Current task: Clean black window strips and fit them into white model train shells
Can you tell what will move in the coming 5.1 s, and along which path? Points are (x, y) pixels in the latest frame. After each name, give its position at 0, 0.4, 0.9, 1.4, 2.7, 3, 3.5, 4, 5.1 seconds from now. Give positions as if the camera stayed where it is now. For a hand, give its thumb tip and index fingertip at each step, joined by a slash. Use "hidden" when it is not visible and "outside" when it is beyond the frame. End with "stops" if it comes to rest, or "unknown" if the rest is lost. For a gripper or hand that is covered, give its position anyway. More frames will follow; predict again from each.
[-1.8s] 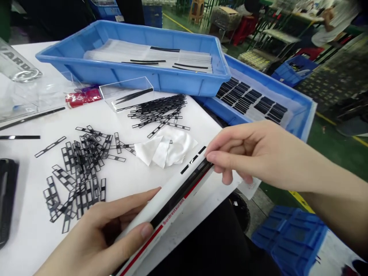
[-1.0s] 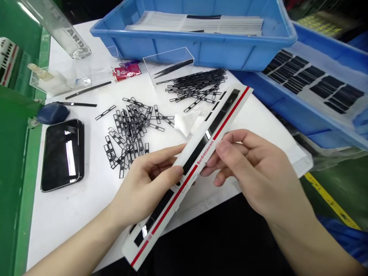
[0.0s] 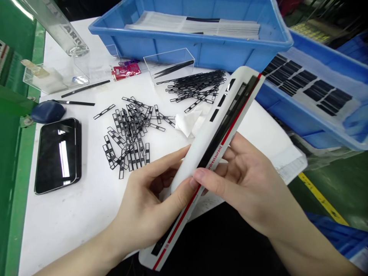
white model train shell with red stripe: (200, 167) (199, 164) (199, 162) (199, 160) (209, 170) (213, 169) (222, 179) hidden hidden
long black window strip: (223, 129) (220, 126) (220, 125) (224, 125) (234, 141) (230, 141) (292, 146) (264, 201) hidden
left hand: (203, 183)/(200, 146) (200, 181)/(195, 144) (201, 185)/(196, 144) (203, 183)/(195, 147) (198, 191)/(189, 155) (204, 188)/(187, 155) unknown
right hand: (193, 174)/(198, 133) (193, 175)/(196, 140) (198, 166)/(200, 139) (204, 153)/(209, 137) (273, 79)/(265, 78) (274, 72)/(263, 74) (345, 43)/(296, 80) unknown

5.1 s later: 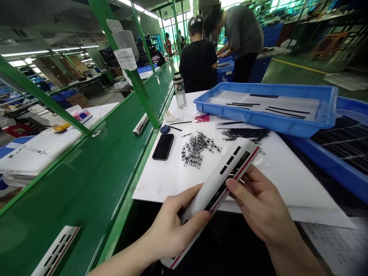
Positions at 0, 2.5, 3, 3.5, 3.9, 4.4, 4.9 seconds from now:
white model train shell with red stripe: (210, 198) (90, 181) stops
white model train shell with red stripe: (55, 255) (55, 255) outside (150, 161) (184, 154) stops
white model train shell with red stripe: (141, 123) (141, 123) (141, 123) (141, 123) (141, 123) (134, 139) (114, 159)
left hand: (211, 210)/(214, 183) (76, 208)/(72, 199) outside (161, 155)/(159, 156) (180, 141)/(179, 141) (140, 136)/(134, 136) (125, 161)/(123, 158)

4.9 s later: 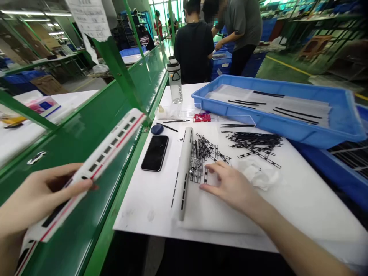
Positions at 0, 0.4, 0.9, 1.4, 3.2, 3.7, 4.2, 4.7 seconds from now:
white model train shell with red stripe: (86, 176) (230, 219) outside (333, 218) (284, 203) (286, 209) (292, 215) (285, 210)
short black window strip: (206, 175) (280, 180) (285, 190) (292, 201) (251, 216) (253, 219) (261, 220) (254, 217)
left hand: (99, 186)/(98, 177) (230, 250)/(227, 211) outside/(364, 237) (239, 195)/(261, 194) unknown
right hand: (203, 182)/(204, 169) (276, 192)/(269, 166) outside/(338, 211) (305, 207)/(293, 205) (260, 209)/(267, 216) (260, 213)/(269, 218) (264, 215)/(262, 201) (262, 214)/(256, 209)

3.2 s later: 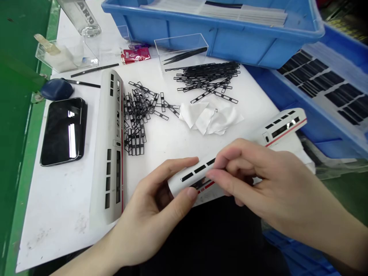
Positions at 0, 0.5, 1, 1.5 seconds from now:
white model train shell with red stripe: (239, 153) (239, 159) (245, 164) (236, 158)
short black window strip: (200, 183) (204, 186) (212, 184) (206, 180)
right hand: (211, 170)/(219, 175) (211, 174)/(222, 175) (215, 176)/(212, 158) (214, 174)/(208, 169)

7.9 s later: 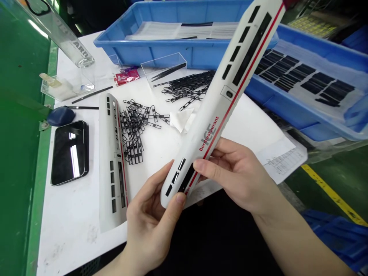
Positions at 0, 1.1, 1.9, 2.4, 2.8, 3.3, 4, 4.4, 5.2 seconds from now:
white model train shell with red stripe: (219, 107) (214, 100) (179, 128) (181, 124) (182, 122) (181, 120) (159, 113) (157, 112) (166, 126)
short black window strip: (187, 178) (193, 195) (188, 214) (191, 210) (194, 212) (193, 210) (187, 193) (186, 189) (187, 185)
left hand: (182, 189)/(174, 162) (191, 200)/(186, 164) (183, 196)/(186, 165) (186, 194)/(183, 162) (193, 197)/(186, 159) (196, 200)/(183, 154) (190, 193)/(175, 156) (192, 191)/(182, 162) (193, 189)/(180, 154)
right hand: (190, 170)/(188, 154) (199, 183)/(184, 174) (196, 189)/(188, 204) (200, 189)/(204, 214) (201, 185)/(209, 211) (197, 182)/(179, 174) (195, 207)/(181, 185) (195, 203)/(194, 214) (191, 222)/(181, 198)

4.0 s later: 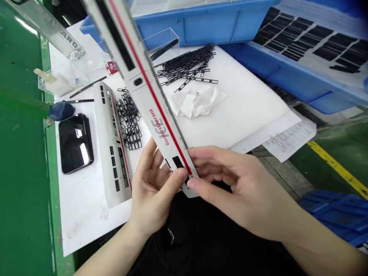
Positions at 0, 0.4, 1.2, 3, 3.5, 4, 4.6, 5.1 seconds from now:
white model train shell with red stripe: (144, 88) (143, 90) (156, 104) hidden (183, 174) (185, 177) (187, 179) (185, 186)
long black window strip: hidden hidden hidden hidden hidden hidden (211, 29) (237, 134)
white cleaning cloth: (197, 101) (197, 101) (197, 101) (197, 101) (189, 88) (192, 85) (204, 88) (204, 88)
left hand: (184, 169)/(167, 134) (186, 167)/(175, 140) (187, 166)/(174, 134) unknown
right hand: (188, 180)/(174, 161) (190, 179)/(189, 188) (186, 194)/(176, 174) (232, 63)/(221, 64) (212, 63)/(206, 67) (213, 41)/(207, 40) (237, 29)/(232, 21) (251, 102)/(250, 109)

